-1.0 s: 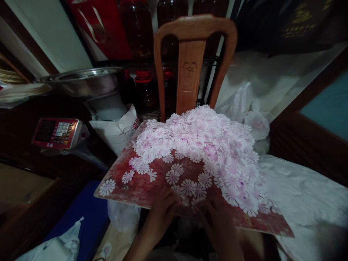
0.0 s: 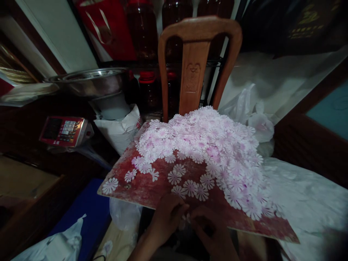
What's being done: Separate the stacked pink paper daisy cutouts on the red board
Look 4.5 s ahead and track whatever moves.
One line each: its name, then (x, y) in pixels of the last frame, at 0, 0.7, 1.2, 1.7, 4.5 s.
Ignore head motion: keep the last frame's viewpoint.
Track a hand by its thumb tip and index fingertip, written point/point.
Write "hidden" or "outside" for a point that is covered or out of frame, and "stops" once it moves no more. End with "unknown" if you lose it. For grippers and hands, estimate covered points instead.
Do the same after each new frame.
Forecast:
pink paper daisy cutout: (186, 219) (193, 159) hidden hidden hidden
heap of pink paper daisies: (210, 146) (210, 146) (202, 140) (200, 141) (189, 147)
left hand: (185, 206)/(183, 210) (186, 158)/(186, 165) (163, 133)/(164, 134) (174, 137)/(174, 140) (170, 145)/(171, 148)
right hand: (194, 221)/(191, 223) (197, 162)/(195, 155) (218, 140)/(227, 129) unknown

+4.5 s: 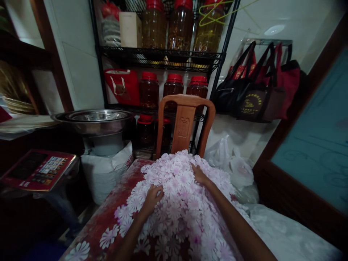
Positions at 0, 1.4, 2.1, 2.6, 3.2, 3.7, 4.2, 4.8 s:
right hand: (189, 168)/(192, 162) (186, 202)/(187, 183) (181, 181)/(185, 166) (180, 193)/(180, 180) (180, 189)/(181, 177) (178, 184)/(180, 176) (183, 166)/(185, 158) (184, 182)/(186, 167)

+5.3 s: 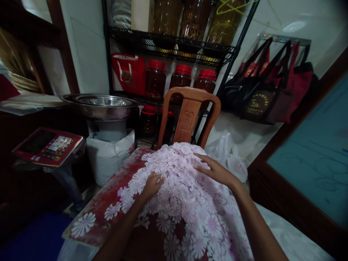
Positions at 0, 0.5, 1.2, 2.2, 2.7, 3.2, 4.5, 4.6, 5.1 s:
right hand: (198, 167)/(195, 154) (222, 244)/(249, 226) (185, 191)/(196, 173) (180, 179)/(183, 173) unknown

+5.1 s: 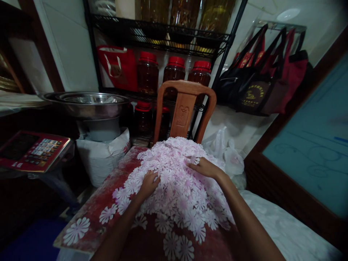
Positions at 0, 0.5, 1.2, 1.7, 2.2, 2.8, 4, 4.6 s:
heap of pink paper daisies: (177, 174) (177, 174) (179, 173) (185, 174) (195, 176) stops
left hand: (159, 177)/(159, 180) (159, 177)/(158, 181) (159, 178)/(159, 179) (153, 166)/(152, 162) (168, 174)/(173, 166) (187, 184)/(183, 183) (184, 184)/(180, 187) (183, 183)/(179, 186)
right hand: (189, 164)/(191, 165) (190, 177)/(189, 173) (189, 177)/(192, 187) (196, 177)/(193, 186) (196, 177)/(194, 183) (194, 179)/(190, 182) (189, 184)/(187, 183) (200, 177)/(196, 178)

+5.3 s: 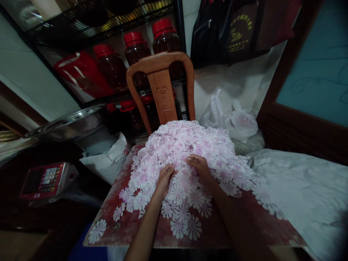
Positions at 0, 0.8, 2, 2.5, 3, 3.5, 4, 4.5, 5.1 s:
right hand: (187, 160)/(188, 160) (184, 163)/(181, 167) (181, 166)/(182, 167) stops

